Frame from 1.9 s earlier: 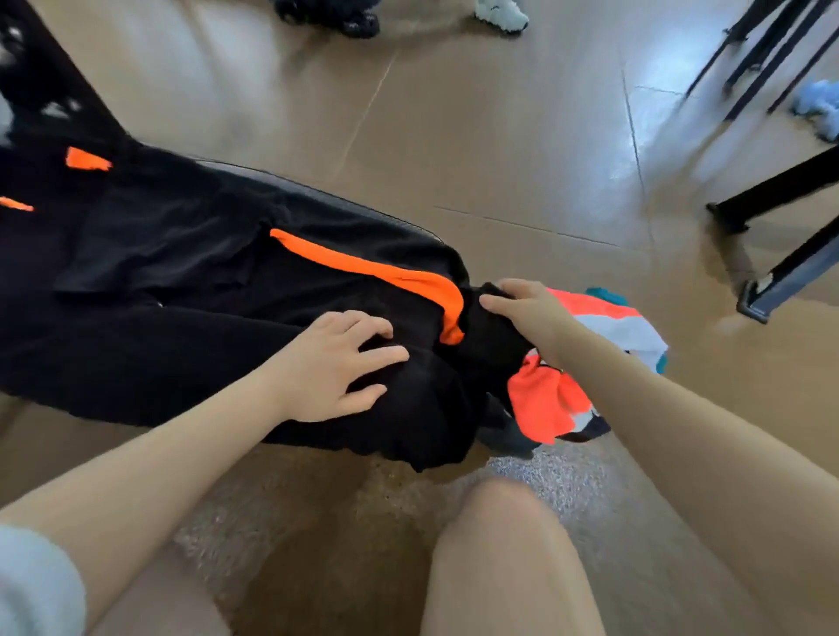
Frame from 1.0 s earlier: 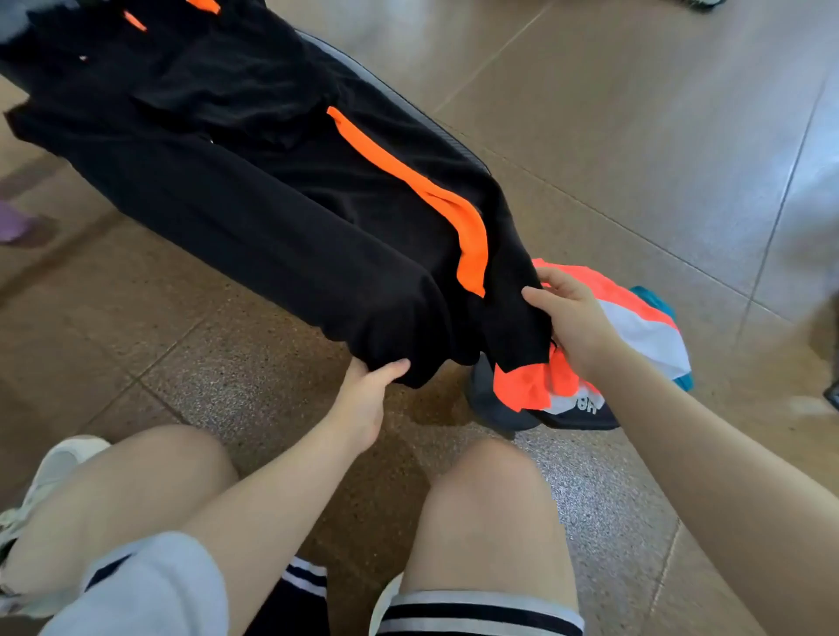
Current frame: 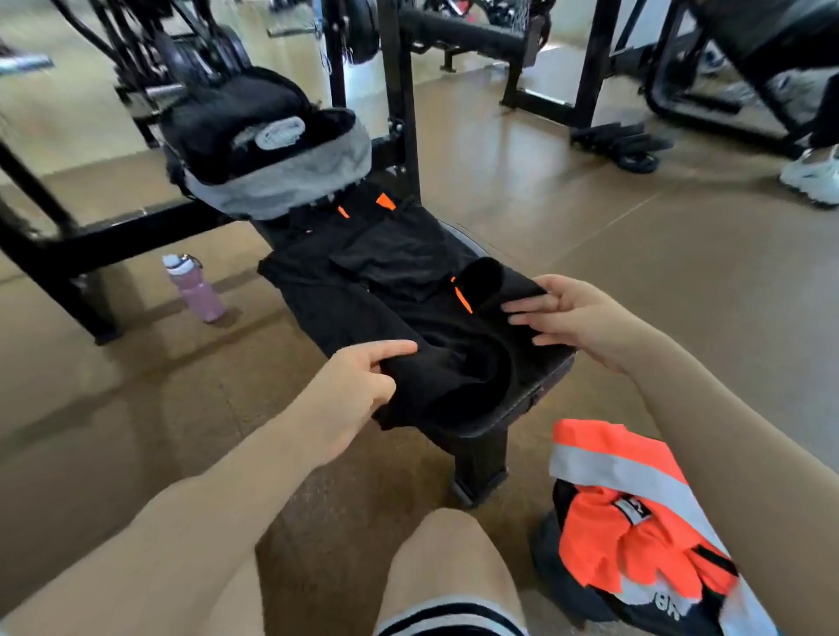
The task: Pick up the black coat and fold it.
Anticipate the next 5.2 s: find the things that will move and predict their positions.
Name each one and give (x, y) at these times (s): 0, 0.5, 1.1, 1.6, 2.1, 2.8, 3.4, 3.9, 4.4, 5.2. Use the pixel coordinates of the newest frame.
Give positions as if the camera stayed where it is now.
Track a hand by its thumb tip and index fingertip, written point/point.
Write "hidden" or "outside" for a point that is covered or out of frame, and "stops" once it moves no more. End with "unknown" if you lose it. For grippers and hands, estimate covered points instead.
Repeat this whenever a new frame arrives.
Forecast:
black coat with orange trim: (406, 308) (397, 298) (391, 302) (378, 276) (379, 287) (373, 271) (372, 264) (394, 280) (390, 288) (374, 272)
left hand: (389, 402)/(425, 353) (334, 276)/(344, 289) (318, 256)/(315, 256) (265, 204)/(274, 200) (268, 212)/(262, 210) (342, 289)/(313, 257) (351, 359)/(358, 334) (365, 323)/(376, 314) (300, 275)/(303, 268) (342, 247)/(337, 237)
right hand: (528, 330)/(510, 294) (463, 237)/(461, 229) (417, 226)/(416, 228) (395, 166)/(392, 164) (396, 188)/(398, 180) (426, 244)/(428, 225) (467, 304)/(445, 279) (509, 288)/(489, 289) (453, 218)/(445, 213) (375, 211)/(373, 207)

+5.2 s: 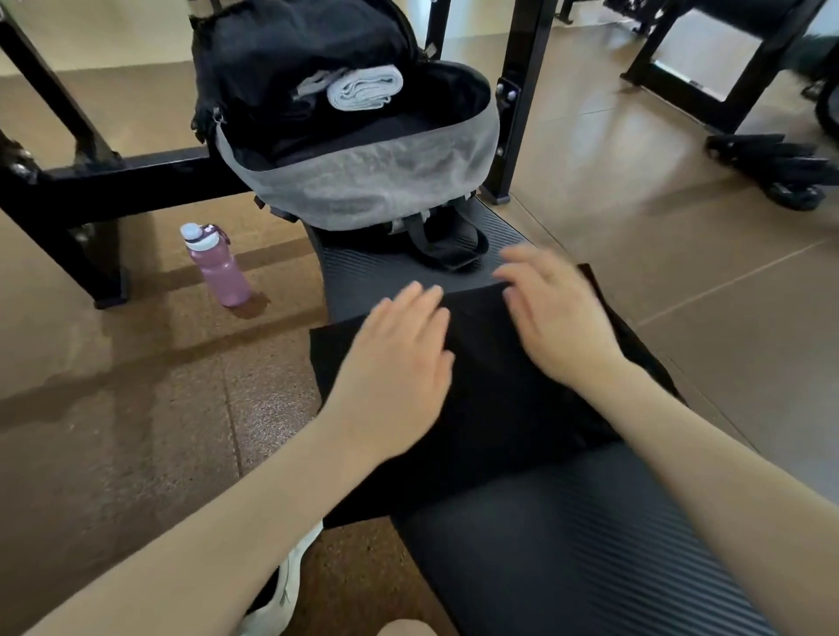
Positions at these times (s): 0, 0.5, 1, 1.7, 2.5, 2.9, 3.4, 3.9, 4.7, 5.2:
black coat with orange trim: (485, 393) (478, 381) (488, 393) (557, 456) (503, 438) (524, 430) (540, 437) (553, 425) (530, 456) (512, 406)
left hand: (443, 350)/(433, 311) (479, 437)/(429, 321) (448, 513)/(430, 429) (428, 474)/(456, 464) (391, 334)/(382, 320) (549, 484)/(520, 382) (565, 505)/(549, 394) (660, 486)/(655, 412) (486, 401)/(423, 319) (464, 382)/(449, 303)
right hand: (509, 284)/(500, 267) (524, 345)/(528, 294) (565, 464)/(550, 390) (685, 440)/(666, 429) (609, 348)/(617, 335) (573, 415)/(580, 362) (640, 424)/(657, 434) (677, 397)/(678, 353) (529, 394)/(493, 370) (491, 381)/(481, 307)

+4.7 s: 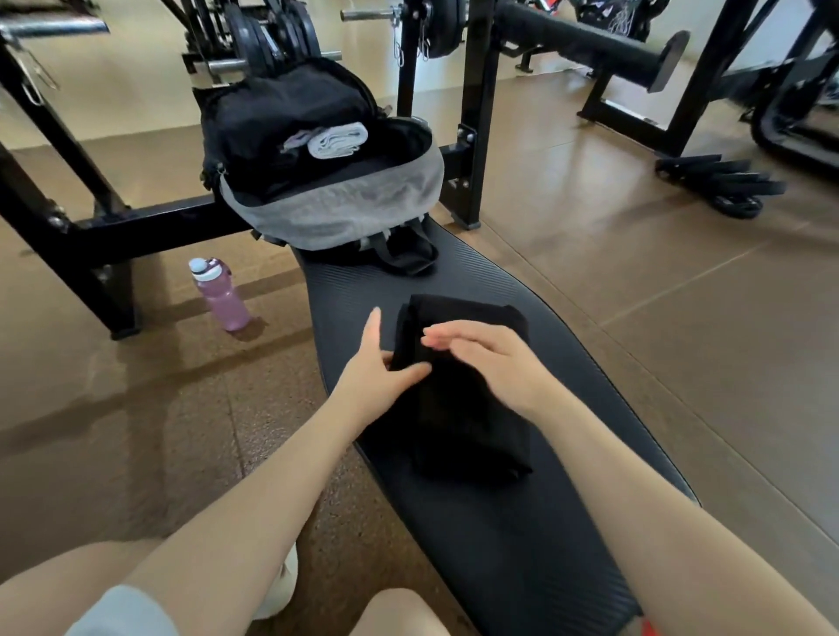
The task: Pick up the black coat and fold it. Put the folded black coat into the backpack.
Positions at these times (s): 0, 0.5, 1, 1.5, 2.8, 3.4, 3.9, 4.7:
black coat with orange trim: (459, 393) (450, 362) (415, 331) (355, 294) (336, 108) (346, 133) (344, 145) (327, 82)
left hand: (427, 358)/(380, 305) (417, 353)/(403, 295) (423, 297)/(420, 270) (368, 297)/(366, 286) (319, 96)/(315, 102) (343, 179)/(354, 170) (362, 196)/(372, 172) (465, 195)/(498, 204)
right hand: (449, 342)/(422, 327) (431, 345)/(428, 296) (422, 302)/(434, 266) (374, 304)/(391, 302) (364, 114)/(373, 114) (362, 170)/(377, 183) (417, 175)/(399, 180) (549, 249)/(562, 287)

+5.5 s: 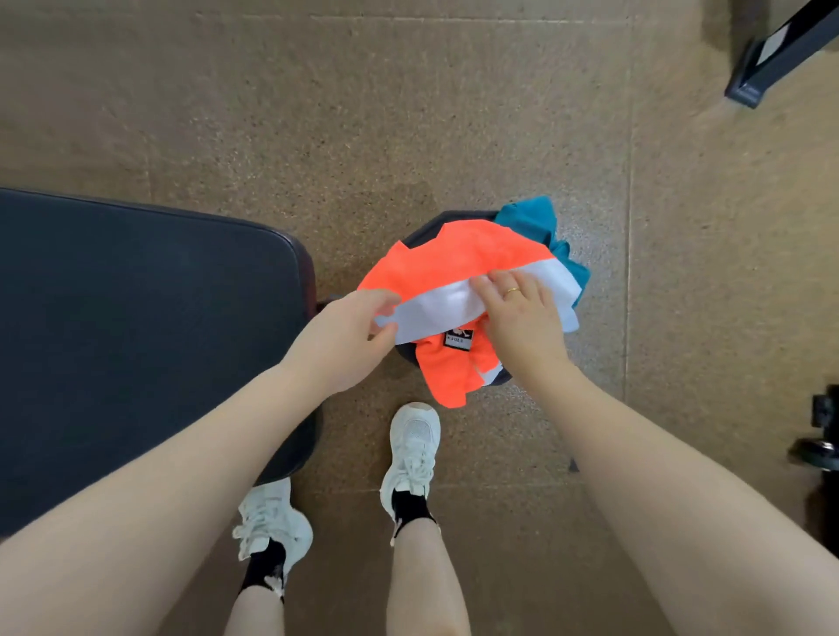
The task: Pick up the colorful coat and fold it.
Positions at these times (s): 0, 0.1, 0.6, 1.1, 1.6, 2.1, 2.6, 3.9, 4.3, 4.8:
left hand: (389, 318)/(399, 287) (395, 317)/(404, 286) (449, 398)/(430, 323) unknown
right hand: (494, 315)/(484, 297) (490, 309)/(484, 304) (491, 367)/(476, 335) unknown

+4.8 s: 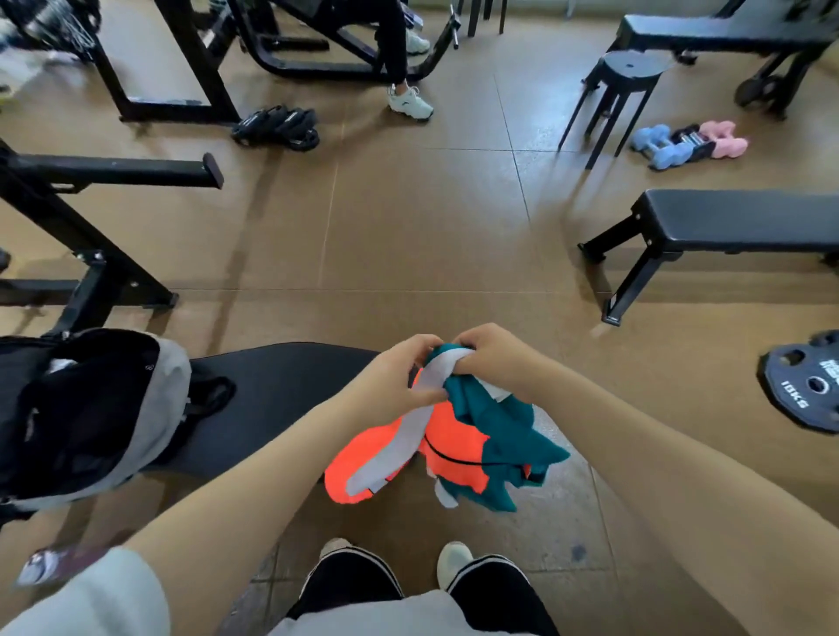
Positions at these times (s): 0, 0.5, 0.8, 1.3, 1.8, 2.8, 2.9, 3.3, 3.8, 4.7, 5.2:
orange, teal and white coat: (446, 433) (483, 419) (490, 427) (435, 476) (475, 463) (365, 428) (364, 416) (393, 374) (486, 325) (491, 315) (461, 357)
left hand: (447, 389)/(443, 346) (478, 333)/(489, 341) (473, 352)/(489, 348) (381, 432)/(408, 439) (460, 416)/(452, 400) (367, 379)/(369, 370) (363, 363)/(371, 358) (361, 309)/(378, 303) (423, 313)/(448, 277) (421, 292)/(428, 291) (429, 291)/(433, 289)
right hand: (449, 367)/(451, 373) (522, 415)/(509, 404) (491, 398)/(472, 333) (458, 398)/(439, 396) (457, 401)/(443, 390) (368, 372)/(372, 355) (367, 359)/(371, 345) (428, 322)/(423, 327) (482, 234)/(484, 220) (507, 232)/(517, 221) (448, 309)/(421, 288)

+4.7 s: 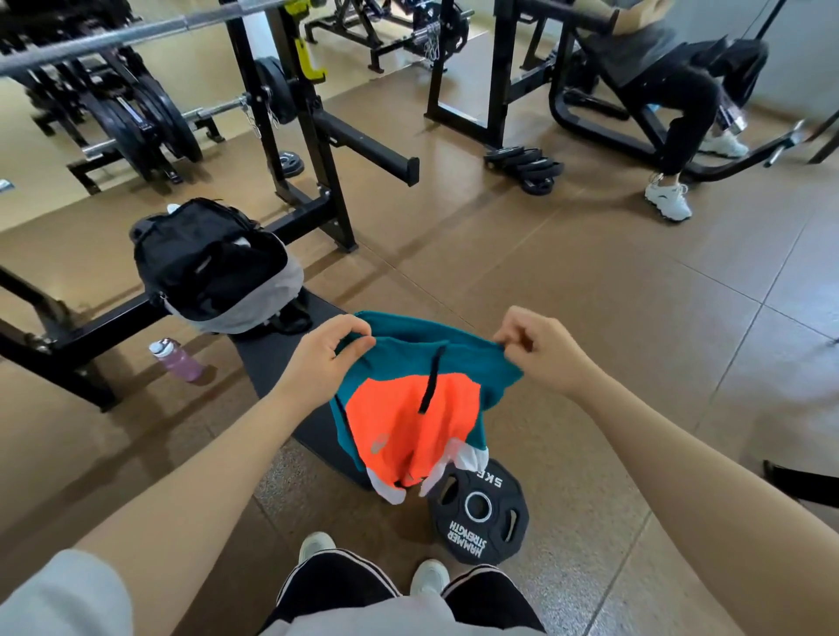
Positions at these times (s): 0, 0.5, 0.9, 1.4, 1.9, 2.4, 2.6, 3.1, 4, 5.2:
orange, teal and white coat: (417, 407) (364, 418) (390, 424) (355, 391) (300, 353) (308, 368) (310, 367) (334, 375) (332, 357) (312, 355)
left hand: (368, 337)/(371, 340) (369, 340)/(368, 339) (368, 384)/(367, 376) (286, 335)/(277, 347) (254, 317)/(251, 326) (256, 340)/(252, 336) (276, 356)/(279, 345) (341, 362)/(334, 338) (281, 368)/(274, 354) (224, 424)/(220, 422)
right hand: (516, 350)/(520, 343) (407, 375)/(404, 341) (473, 365)/(471, 359) (388, 293)/(384, 304) (328, 282)/(325, 287) (317, 323)/(317, 309) (328, 341)/(334, 341) (377, 351)/(378, 356) (313, 369)/(305, 359) (285, 385)/(291, 362)

